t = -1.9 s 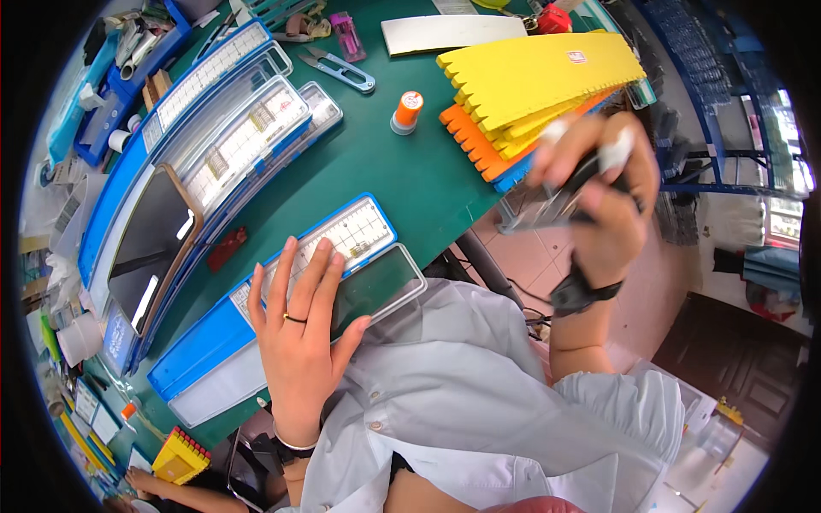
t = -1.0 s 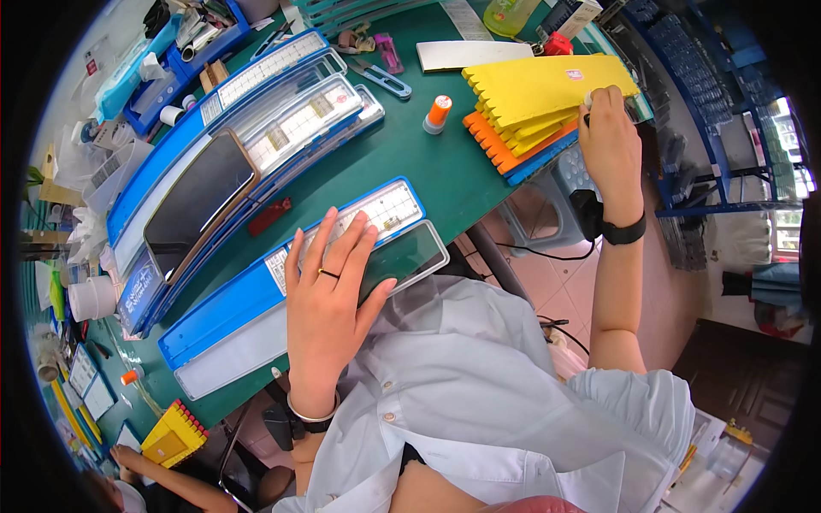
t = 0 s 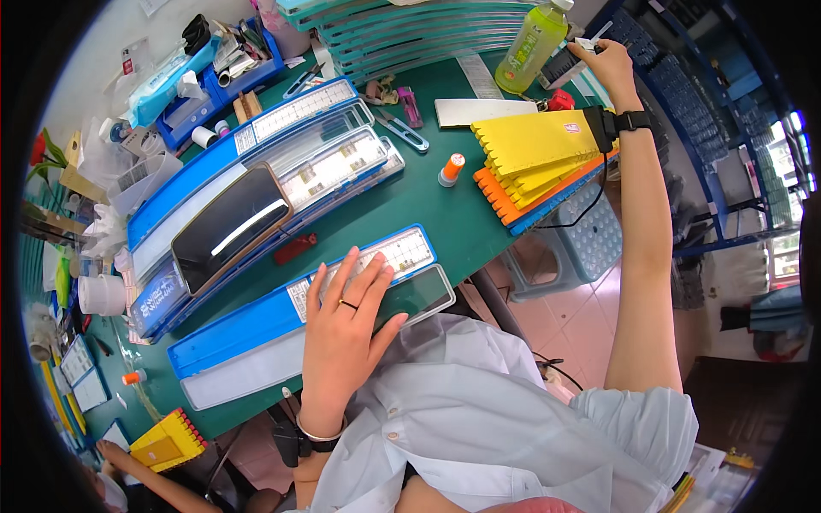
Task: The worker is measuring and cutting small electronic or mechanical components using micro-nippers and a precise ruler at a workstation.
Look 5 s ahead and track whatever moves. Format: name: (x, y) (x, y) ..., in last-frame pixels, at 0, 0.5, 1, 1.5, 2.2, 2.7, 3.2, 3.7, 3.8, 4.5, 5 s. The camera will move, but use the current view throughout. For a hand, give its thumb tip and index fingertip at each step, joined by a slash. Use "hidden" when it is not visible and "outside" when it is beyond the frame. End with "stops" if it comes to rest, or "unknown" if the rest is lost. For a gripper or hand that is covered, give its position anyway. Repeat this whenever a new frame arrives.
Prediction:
black-handled micro-nippers: hidden hidden (581, 166) (612, 162) (525, 220) (398, 299) (359, 334) (362, 333) (362, 334) (401, 315) (438, 213)
small fishing hooks on thin line: hidden hidden hidden hidden hidden (330, 347) (315, 372) (315, 372) (316, 372) (355, 275) (384, 213)
right hand: (568, 49)/(591, 57) (590, 62)/(602, 64) (584, 158)/(590, 152) (600, 151)/(601, 148) (630, 214)/(629, 169) (377, 320)/(386, 313) (350, 365)/(353, 359) (351, 366)/(357, 357) (351, 367)/(358, 357) (378, 327)/(370, 318) (413, 213)/(409, 192)

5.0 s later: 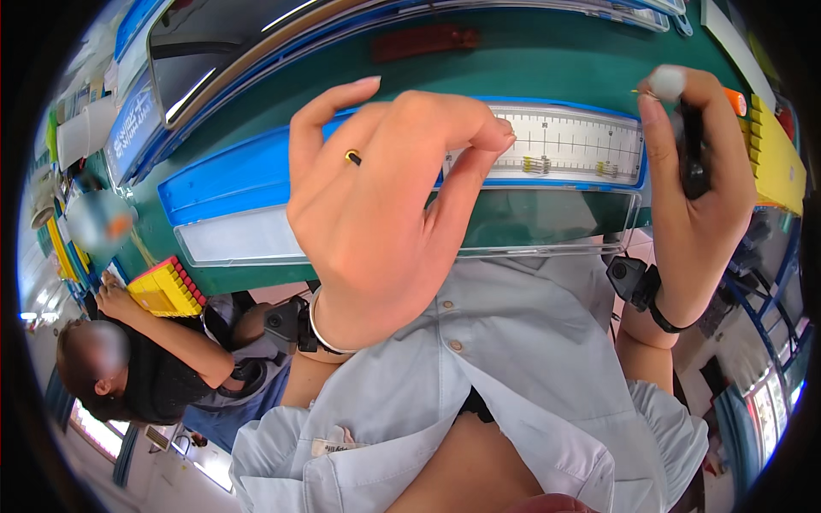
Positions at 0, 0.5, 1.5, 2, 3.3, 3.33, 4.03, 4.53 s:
black-handled micro-nippers: (694, 154) (663, 173) (627, 179) (622, 174) (665, 180) (669, 180) (678, 182) (676, 182)
long blue ruler case with clear lid: (404, 180) (404, 180) (404, 180) (404, 180) (388, 176) (390, 175) (393, 181) (376, 159)
left hand: (470, 136)/(471, 131) (488, 150)/(481, 146) (495, 187)/(484, 150) (508, 265)/(495, 163) (397, 93)/(376, 76) (409, 85)/(386, 67) (560, 156)/(574, 149) (570, 159)/(582, 152)
right hand: (653, 113)/(672, 85) (680, 212)/(702, 141) (649, 175)/(677, 171) (637, 159)/(675, 175) (683, 170)/(708, 179) (689, 174)/(712, 182) (700, 180)/(717, 184) (702, 178)/(713, 183)

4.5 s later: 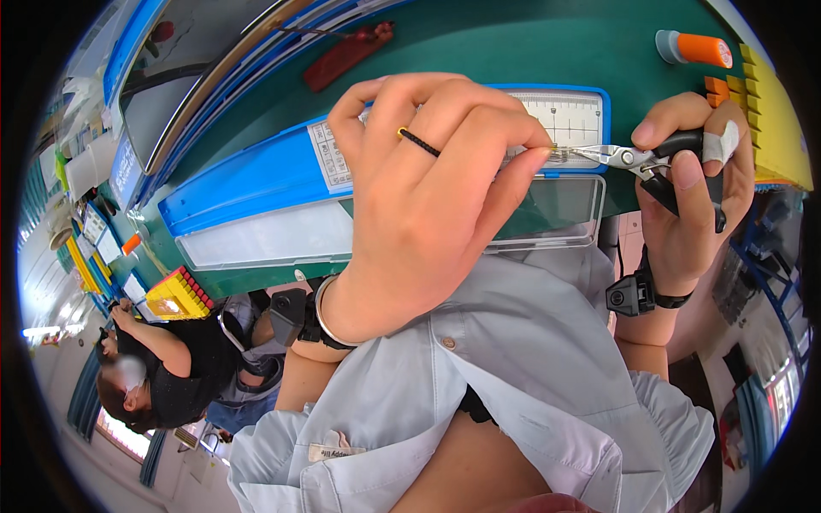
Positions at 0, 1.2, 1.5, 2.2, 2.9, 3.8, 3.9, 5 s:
black-handled micro-nippers: (653, 162) (642, 160) (643, 159) (797, 302) (780, 184) (780, 167) (781, 166) hidden
left hand: (520, 147)/(525, 138) (525, 232)/(523, 149) (529, 251)/(511, 148) (487, 224)/(506, 147) (482, 204)/(514, 144) (488, 202)/(521, 144) (488, 203)/(521, 145) (524, 467)/(513, 427)
right hand: (683, 154)/(705, 159) (663, 142)/(696, 160) (663, 147)/(703, 165) unknown

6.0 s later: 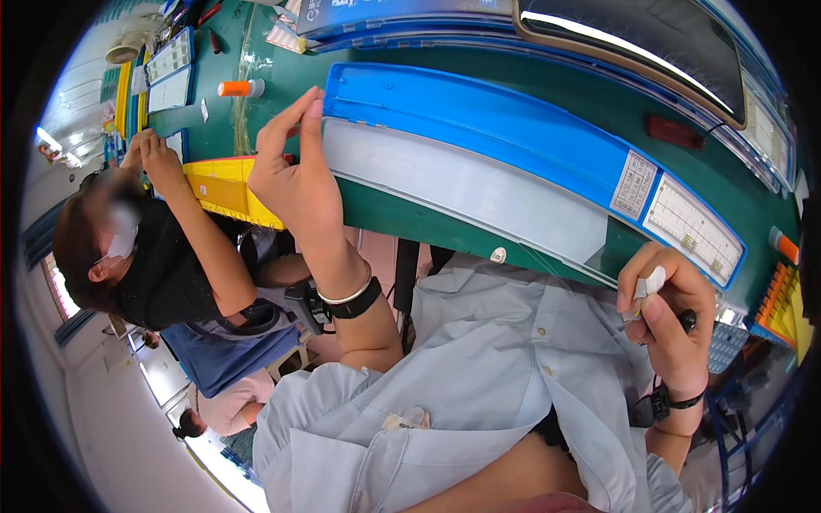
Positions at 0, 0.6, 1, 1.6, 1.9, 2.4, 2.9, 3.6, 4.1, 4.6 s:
small fishing hooks on thin line: (629, 321) (676, 310) (639, 319) (623, 318) stops
left hand: (321, 106)/(310, 91) (320, 104)/(313, 92) (316, 95)/(308, 100) (319, 99)/(307, 92) (315, 96)/(306, 96) (318, 100)/(302, 102) (325, 101)/(287, 109) (321, 101)/(284, 124) (321, 103)/(284, 128) (322, 101)/(289, 133)
right hand: (651, 300)/(643, 296) (696, 295)/(682, 292) (649, 312)/(647, 298) (628, 317)/(629, 306) stops

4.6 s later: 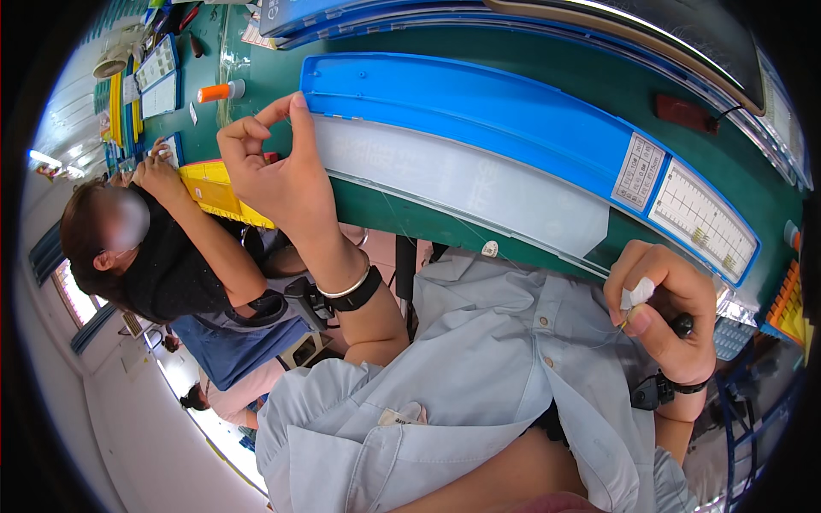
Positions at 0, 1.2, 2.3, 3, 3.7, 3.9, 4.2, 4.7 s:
black-handled micro-nippers: (677, 323) (679, 324) (721, 311) (749, 391) (770, 372) (771, 314) (752, 279) (750, 272)
small fishing hooks on thin line: (622, 323) (625, 324) (716, 252) hidden hidden hidden hidden hidden
left hand: (298, 97)/(268, 134) (301, 97)/(277, 143) (629, 196)/(635, 212) (668, 201)/(676, 201) (679, 211)/(676, 219) (684, 214)/(682, 220) (688, 219)/(692, 222) (685, 217)/(690, 223)
right hand: (632, 322)/(631, 308) (634, 321)/(632, 309) (717, 270)/(728, 261) (734, 450)/(741, 422) (769, 418)/(773, 353) (790, 340)/(792, 286) (739, 297)/(773, 277) (747, 282)/(770, 281)

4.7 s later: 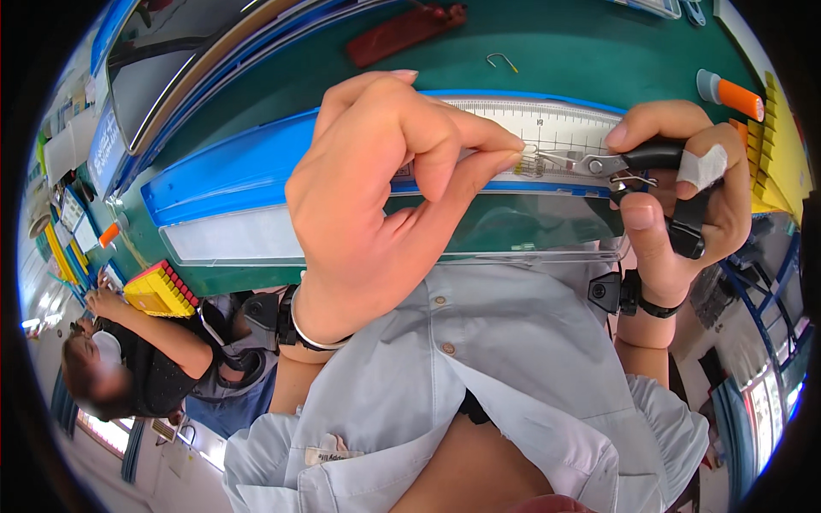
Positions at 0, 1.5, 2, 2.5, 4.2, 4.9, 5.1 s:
black-handled micro-nippers: (631, 173) (634, 175) (626, 171) (627, 174) (691, 193) (689, 184) (685, 184)
long blue ruler case with clear lid: (385, 186) (385, 186) (385, 186) (385, 186) (408, 183) (389, 177) (389, 177)
left hand: (484, 148)/(432, 173) (497, 257)/(498, 160) (478, 237)/(478, 146) (481, 243)/(491, 158) (553, 160)/(580, 158) (577, 255)/(602, 143) (568, 286)/(572, 149)
right hand: (618, 197)/(687, 168) (640, 152)/(683, 192) (627, 158)/(688, 183) (628, 158)/(689, 189) (695, 196)/(722, 191) (688, 180)/(723, 194) (692, 181)/(723, 199)

